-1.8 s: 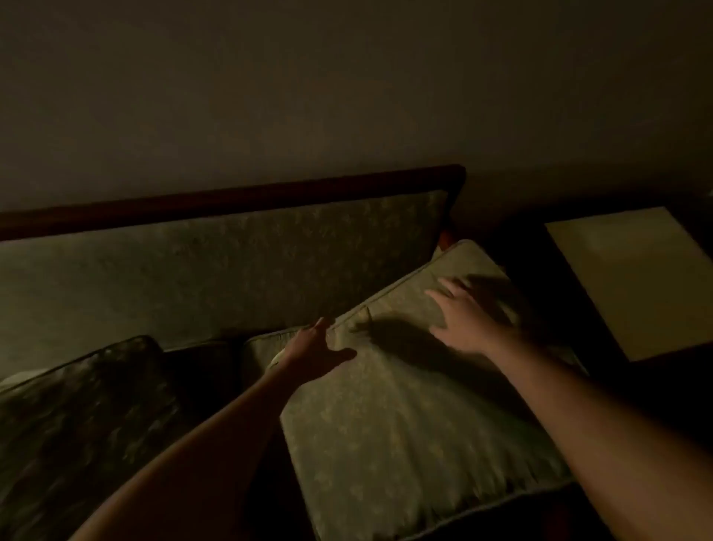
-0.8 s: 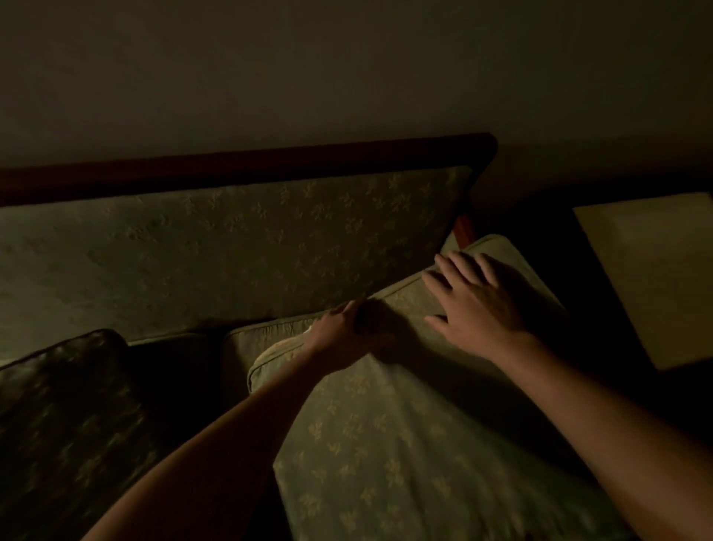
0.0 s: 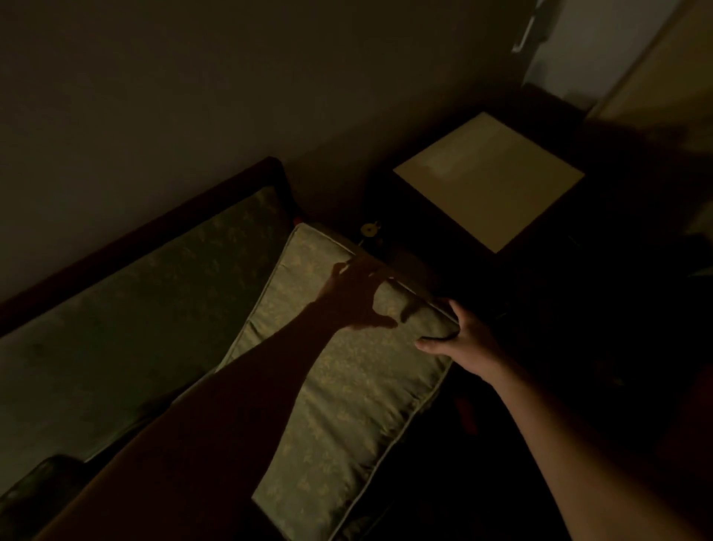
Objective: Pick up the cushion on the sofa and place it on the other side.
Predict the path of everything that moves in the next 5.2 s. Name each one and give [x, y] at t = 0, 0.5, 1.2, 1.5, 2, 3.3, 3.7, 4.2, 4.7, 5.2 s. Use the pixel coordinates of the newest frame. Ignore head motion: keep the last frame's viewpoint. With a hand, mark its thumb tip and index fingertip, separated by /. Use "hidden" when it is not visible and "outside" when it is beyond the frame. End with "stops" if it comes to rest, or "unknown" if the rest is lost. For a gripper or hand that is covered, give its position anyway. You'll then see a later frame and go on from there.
green patterned cushion: [340, 374] [257, 390] [96, 469] [47, 468] [180, 467] [206, 380] [207, 320] [222, 310] [229, 296] [229, 296]
left hand: [399, 322]/[392, 271] [286, 338]/[283, 257] [41, 466]/[20, 384] outside outside [37, 437]/outside [70, 351]/[57, 340] [123, 359]/[94, 309] outside outside
right hand: [416, 343]/[443, 300] [314, 353]/[308, 306] [55, 493]/[113, 357] outside outside/[11, 459] [187, 319]/[195, 311] [197, 265]/[184, 258] [238, 274]/[214, 234] [131, 437]/[114, 384] outside

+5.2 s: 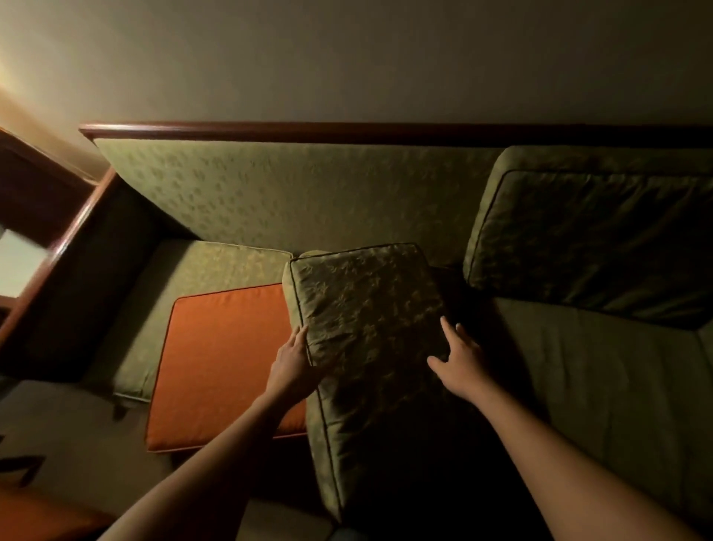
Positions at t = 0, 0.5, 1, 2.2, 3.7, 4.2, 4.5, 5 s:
green patterned cushion: [379, 374] [383, 367] [390, 358] [371, 360] [357, 205] [379, 226] [384, 227] [388, 223]
left hand: [338, 358]/[309, 320] [345, 383]/[303, 361] [381, 353]/[351, 304] [386, 391]/[312, 339] [277, 144]/[289, 97] [329, 188]/[326, 154] [309, 170]/[293, 143] [309, 167]/[286, 144]
right hand: [429, 356]/[444, 314] [371, 408]/[387, 369] [407, 356]/[416, 313] [407, 316]/[351, 279] [371, 158]/[393, 153] [403, 173]/[408, 162] [416, 198]/[437, 177] [437, 168]/[439, 162]

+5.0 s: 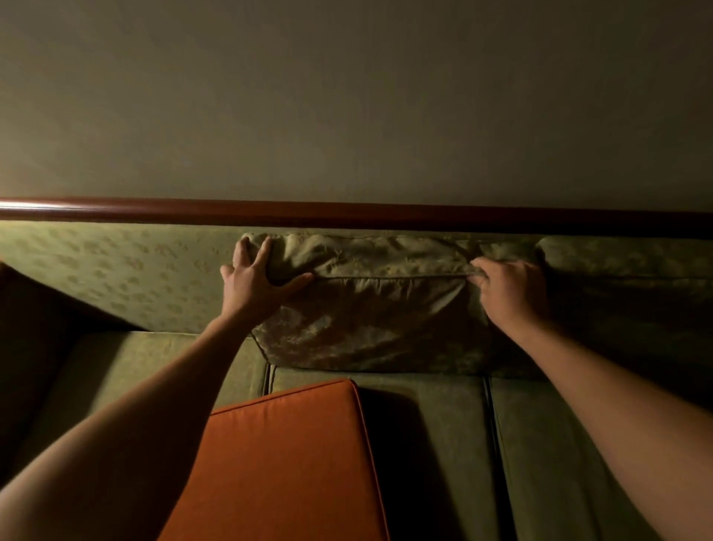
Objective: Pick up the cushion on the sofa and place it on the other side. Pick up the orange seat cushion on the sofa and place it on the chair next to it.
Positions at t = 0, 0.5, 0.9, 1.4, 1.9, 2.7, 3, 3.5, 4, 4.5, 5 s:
green patterned cushion: [390, 303] [396, 287] [396, 287] [396, 287] [396, 287] [396, 287] [396, 287] [396, 287] [396, 287] [396, 287] hidden
orange seat cushion: [278, 474] [278, 474] [278, 474] [278, 474] [292, 501] [270, 485] [238, 446] [239, 462] [259, 510] outside outside
left hand: [309, 276]/[268, 237] [302, 356]/[262, 303] outside/[157, 515] outside [136, 513]/[91, 492] [60, 496]/[78, 487] outside outside outside outside unknown
right hand: [480, 274]/[479, 263] [429, 340]/[433, 294] [350, 475]/[342, 414] [288, 536]/[289, 475] [293, 450]/[306, 407] [288, 408]/[322, 383] [265, 419]/[305, 368] [254, 495]/[302, 411] outside/[197, 510] outside unknown

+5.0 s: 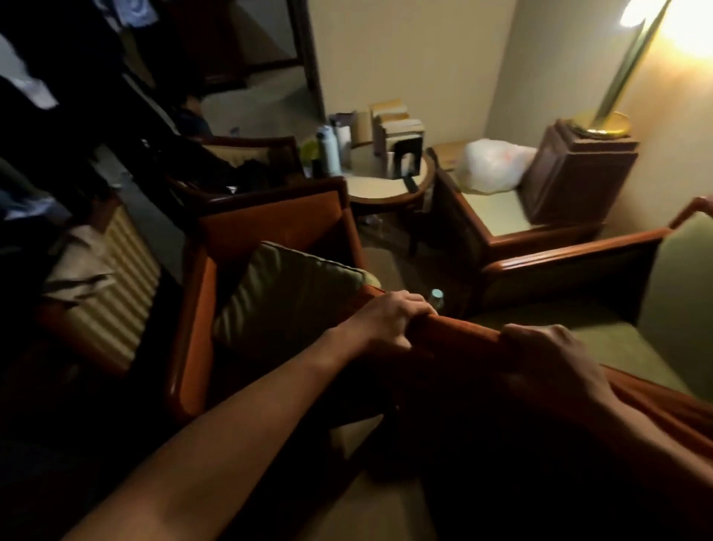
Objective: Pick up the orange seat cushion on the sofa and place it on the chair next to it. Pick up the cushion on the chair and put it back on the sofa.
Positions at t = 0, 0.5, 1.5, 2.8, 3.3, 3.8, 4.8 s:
orange seat cushion: [524, 424] [339, 309] [163, 314] [192, 302] [165, 302] [190, 301] [213, 262]
green patterned cushion: [292, 312] [292, 312] [292, 312] [325, 327] [307, 300] [325, 278] [331, 287]
left hand: [422, 349]/[432, 319] [315, 253]/[321, 225] [159, 261]/[166, 244] [204, 270]/[178, 236] [179, 251]/[172, 220] [206, 256]/[213, 241] [321, 257]/[343, 242]
right hand: [503, 378]/[509, 363] [355, 275]/[364, 257] [156, 285]/[175, 285] [299, 274]/[319, 264] [281, 254]/[292, 253] [292, 262]/[323, 246] [327, 276]/[346, 272]

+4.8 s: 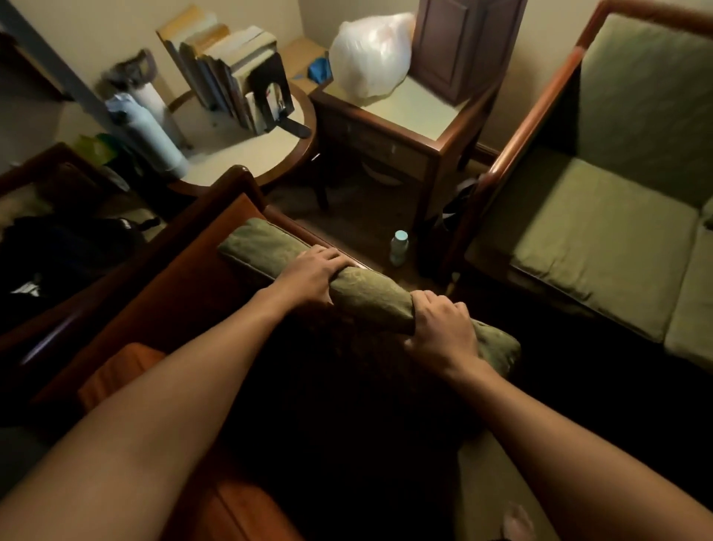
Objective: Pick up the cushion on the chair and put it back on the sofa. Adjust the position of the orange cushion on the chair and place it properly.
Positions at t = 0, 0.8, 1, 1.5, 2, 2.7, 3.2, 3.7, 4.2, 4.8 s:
green patterned cushion: [362, 329] [699, 420] outside outside outside outside outside outside outside hidden
left hand: [347, 309]/[355, 265] [586, 327]/[573, 271] outside/[704, 279] outside outside [691, 40]/[700, 14] [683, 49]/[702, 15] outside outside/[707, 45] outside
right hand: [393, 333]/[412, 307] outside outside outside outside outside outside outside outside [578, 509]/[501, 399]

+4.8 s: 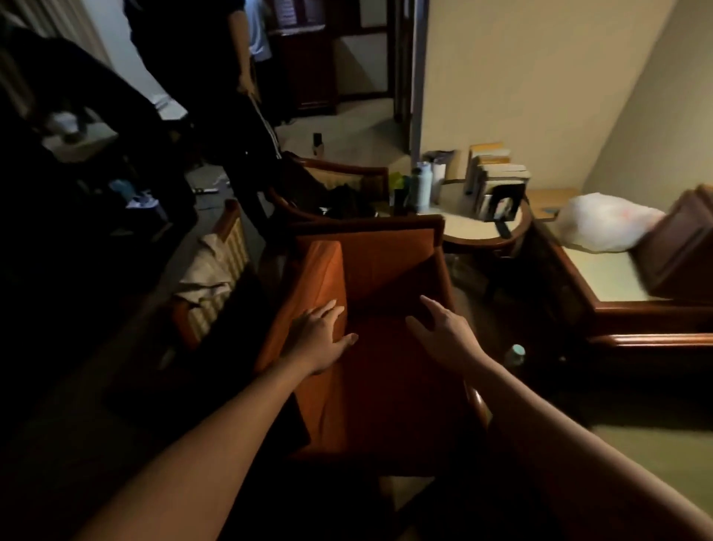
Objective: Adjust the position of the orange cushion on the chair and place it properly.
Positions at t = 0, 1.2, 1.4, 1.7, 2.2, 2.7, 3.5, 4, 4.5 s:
orange seat cushion: [312, 351] [299, 319] [304, 319] [317, 322] [341, 311] [372, 315] [357, 250] [358, 248] [350, 246]
left hand: [355, 333]/[341, 305] [295, 278]/[310, 272] [298, 284]/[314, 273] [308, 286]/[327, 274] [330, 276]/[358, 253] [344, 275]/[361, 264] [335, 243]/[332, 234] [335, 239]/[337, 230] [358, 245]/[359, 234]
right hand: [408, 318]/[423, 296] [267, 299]/[309, 294] [278, 305]/[321, 297] [300, 307]/[329, 310] [347, 287]/[355, 283] [386, 310]/[404, 287] [384, 240]/[380, 227] [381, 236]/[391, 225] [383, 252]/[404, 245]

